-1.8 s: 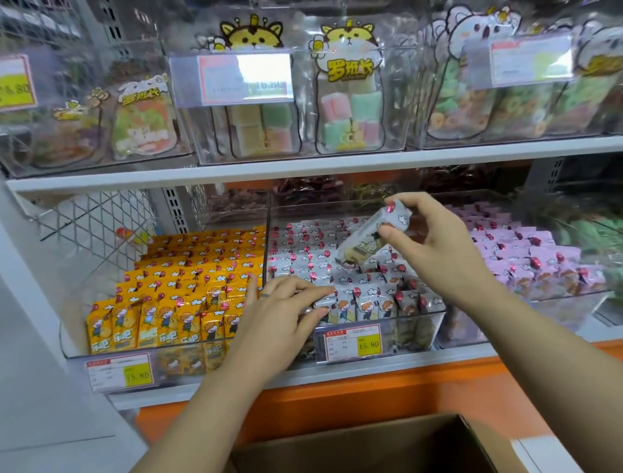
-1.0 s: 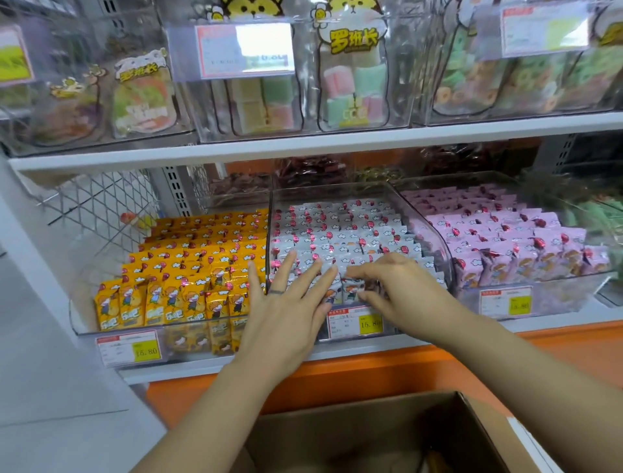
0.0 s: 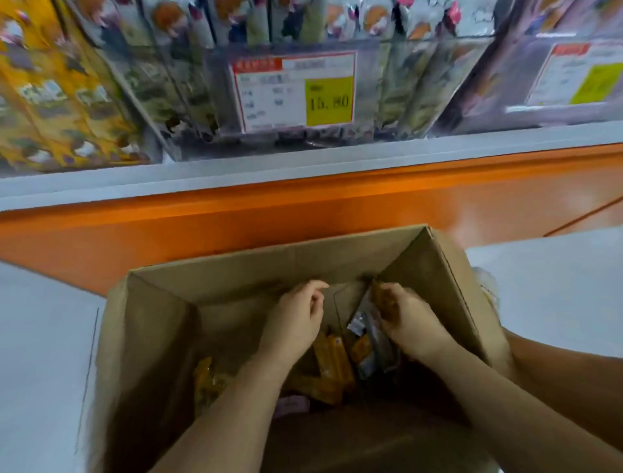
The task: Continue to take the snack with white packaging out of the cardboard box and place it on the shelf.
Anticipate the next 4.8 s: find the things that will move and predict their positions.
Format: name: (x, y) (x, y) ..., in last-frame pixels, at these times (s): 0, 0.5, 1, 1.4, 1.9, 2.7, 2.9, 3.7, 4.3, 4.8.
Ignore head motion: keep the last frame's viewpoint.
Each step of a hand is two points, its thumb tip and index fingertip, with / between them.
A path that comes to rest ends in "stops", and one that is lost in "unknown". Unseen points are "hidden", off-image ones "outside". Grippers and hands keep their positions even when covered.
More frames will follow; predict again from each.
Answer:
white snack packet: (360, 317) (370, 306) (367, 303) (334, 300) (366, 258) hidden outside outside hidden hidden
white snack packet: (383, 343) (383, 343) (383, 343) (348, 338) (419, 328) hidden outside hidden outside (463, 45)
yellow snack packet: (382, 297) (388, 322) (389, 312) (359, 303) (343, 307) stops
left hand: (321, 294)/(328, 278) (381, 323)/(367, 302) (380, 323)/(369, 309) (348, 309)/(334, 290) (392, 266)/(376, 233) unknown
right hand: (379, 318)/(377, 283) (382, 333)/(387, 293) (385, 327)/(385, 286) (356, 313)/(354, 274) (391, 289)/(381, 232) outside outside unknown

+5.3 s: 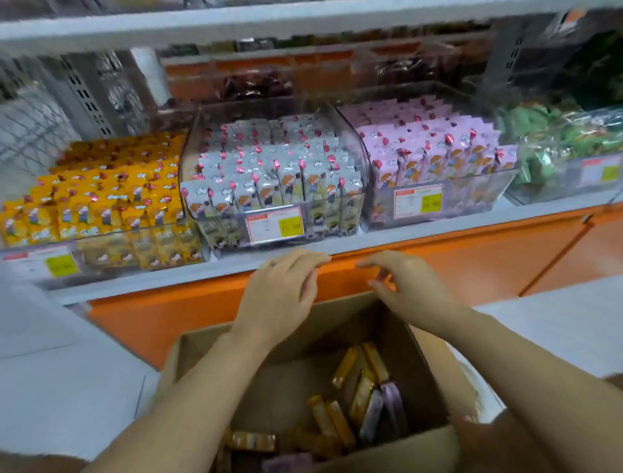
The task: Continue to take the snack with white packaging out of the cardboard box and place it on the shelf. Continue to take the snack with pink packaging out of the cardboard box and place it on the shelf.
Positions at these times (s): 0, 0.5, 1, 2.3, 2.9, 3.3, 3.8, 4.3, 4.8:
white snack packet: (371, 416) (371, 416) (374, 406) (270, 398) (240, 415) (242, 405) (268, 354) (340, 237) (414, 207)
pink snack packet: (393, 408) (393, 408) (393, 408) (284, 376) (247, 389) (253, 383) (284, 327) (355, 200) (418, 158)
pink snack packet: (287, 462) (287, 462) (287, 462) (287, 462) (287, 462) (286, 454) (328, 335) (395, 221) (442, 197)
left hand: (316, 269)/(329, 256) (334, 377)/(343, 364) (382, 405)/(380, 379) (287, 384)/(289, 365) (248, 397)/(245, 381) (255, 388)/(254, 373) (288, 333)/(287, 313) (358, 206)/(352, 191) (438, 172)/(399, 170)
right hand: (367, 280)/(351, 259) (397, 351)/(383, 334) (393, 350)/(381, 333) (327, 367)/(314, 354) (289, 457)/(279, 447) (288, 449)/(288, 439) (328, 344)/(327, 330) (388, 235)/(397, 210) (414, 185)/(420, 167)

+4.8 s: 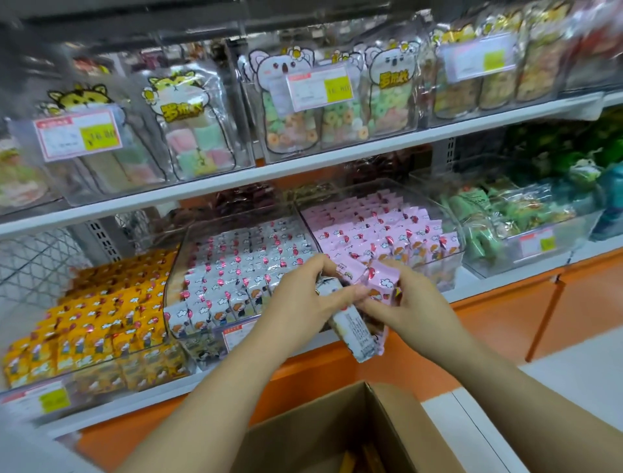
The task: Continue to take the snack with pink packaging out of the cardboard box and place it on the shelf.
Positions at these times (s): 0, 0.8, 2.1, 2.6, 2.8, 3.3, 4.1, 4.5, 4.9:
white snack packet: (348, 320) (301, 253) hidden hidden hidden hidden hidden hidden hidden
pink snack packet: (350, 273) (349, 271) (395, 257) (437, 219) (437, 227) (419, 231) (432, 220) (445, 200) (439, 219)
pink snack packet: (380, 300) (369, 298) (421, 287) (491, 218) (478, 217) (443, 220) (469, 206) (481, 207) (467, 202)
left hand: (367, 285)/(339, 282) (320, 236)/(286, 242) (405, 268)/(406, 229) (453, 216)/(442, 195) (449, 222)/(436, 204) (429, 241)/(420, 217) (437, 223)/(440, 212) (437, 204)/(429, 195) (439, 234)/(439, 170)
right hand: (352, 295)/(354, 279) (345, 282)/(359, 281) (392, 274)/(401, 271) (468, 223)/(502, 185) (459, 225)/(477, 193) (432, 214)/(433, 193) (474, 180)/(473, 169) (484, 181)/(485, 171) (462, 191)/(465, 173)

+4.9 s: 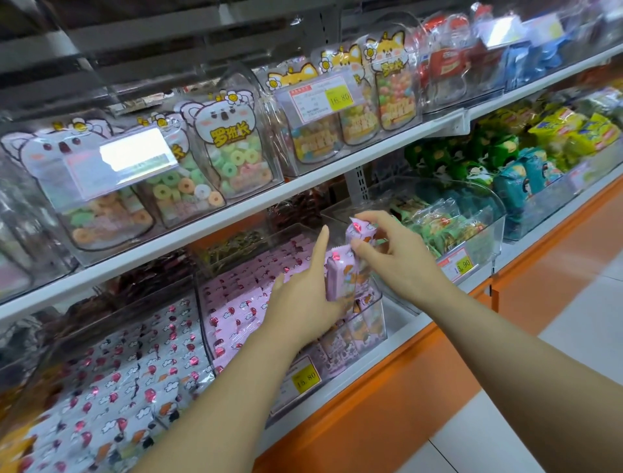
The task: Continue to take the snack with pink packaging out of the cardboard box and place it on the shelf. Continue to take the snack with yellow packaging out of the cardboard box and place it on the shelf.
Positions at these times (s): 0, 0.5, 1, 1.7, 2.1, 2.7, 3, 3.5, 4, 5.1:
pink snack packet: (340, 273) (331, 283) hidden hidden hidden hidden hidden hidden hidden hidden
pink snack packet: (361, 249) (348, 278) (350, 291) (350, 291) hidden hidden hidden hidden hidden hidden
left hand: (344, 290)/(324, 219) (348, 290)/(330, 257) (360, 308)/(336, 246) outside outside outside outside outside outside outside
right hand: (353, 237)/(352, 216) (336, 281)/(335, 256) (356, 313)/(355, 264) outside outside outside outside outside outside outside

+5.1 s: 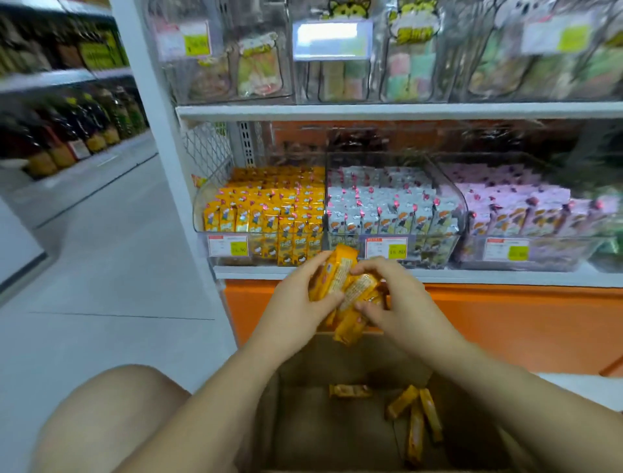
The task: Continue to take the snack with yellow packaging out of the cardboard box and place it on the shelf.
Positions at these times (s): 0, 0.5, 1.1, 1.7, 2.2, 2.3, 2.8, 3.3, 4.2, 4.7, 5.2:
yellow snack packet: (321, 281) (258, 171) (227, 166) (185, 162) (171, 180) (167, 178) (170, 170) (170, 175) (198, 196) hidden hidden
yellow snack packet: (339, 273) (282, 173) (284, 181) (235, 158) (218, 195) (210, 197) (210, 208) (203, 201) hidden hidden hidden
yellow snack packet: (356, 293) (298, 180) hidden hidden (274, 180) (274, 180) (274, 180) (274, 180) (274, 180) (284, 186) (244, 193)
yellow snack packet: (352, 322) (298, 194) hidden hidden (277, 177) (277, 177) (277, 177) (277, 177) (277, 177) hidden hidden
left hand: (344, 289)/(336, 243) (284, 190)/(275, 148) (245, 177)/(223, 153) (202, 168)/(189, 150) (188, 189)/(181, 168) (189, 191)/(182, 172) (185, 190)/(170, 163) (197, 180)/(179, 153) (210, 208)/(221, 171) (216, 204)/(221, 171) (215, 205)/(220, 171)
right hand: (352, 302)/(347, 271) (299, 198)/(289, 177) (287, 197)/(278, 193) (234, 174)/(232, 146) (218, 189)/(223, 175) (209, 192)/(215, 181) (205, 201)/(209, 184) (197, 195)/(181, 162) (223, 211)/(218, 187) (283, 194)/(280, 170) (257, 193)/(251, 181)

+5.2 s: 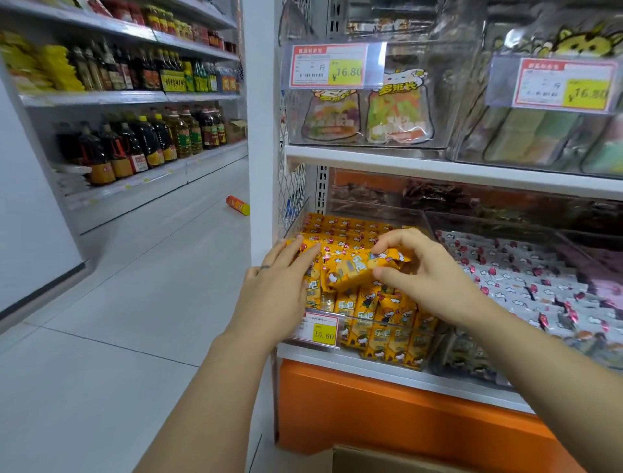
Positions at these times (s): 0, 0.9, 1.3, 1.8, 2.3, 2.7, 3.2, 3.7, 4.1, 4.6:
yellow snack packet: (358, 269) (337, 281) (337, 281) (337, 281) (337, 281) (337, 281) (337, 281) (337, 281) hidden hidden
yellow snack packet: hidden (408, 254) (407, 249) (389, 231) (382, 243) (385, 270) (361, 294) (366, 288) hidden hidden
left hand: (304, 271)/(317, 228) (316, 272)/(320, 228) (324, 267)/(340, 227) (321, 269)/(335, 229) (340, 263)/(343, 236) (325, 271)/(342, 242) (320, 294)/(338, 252) (411, 430)/(421, 403) outside outside
right hand: (371, 269)/(369, 253) (397, 255)/(390, 229) (399, 268)/(391, 235) (388, 222)/(394, 208) (385, 270)/(389, 246) (386, 251)/(394, 227) (368, 295)/(356, 256) outside/(491, 455) outside outside

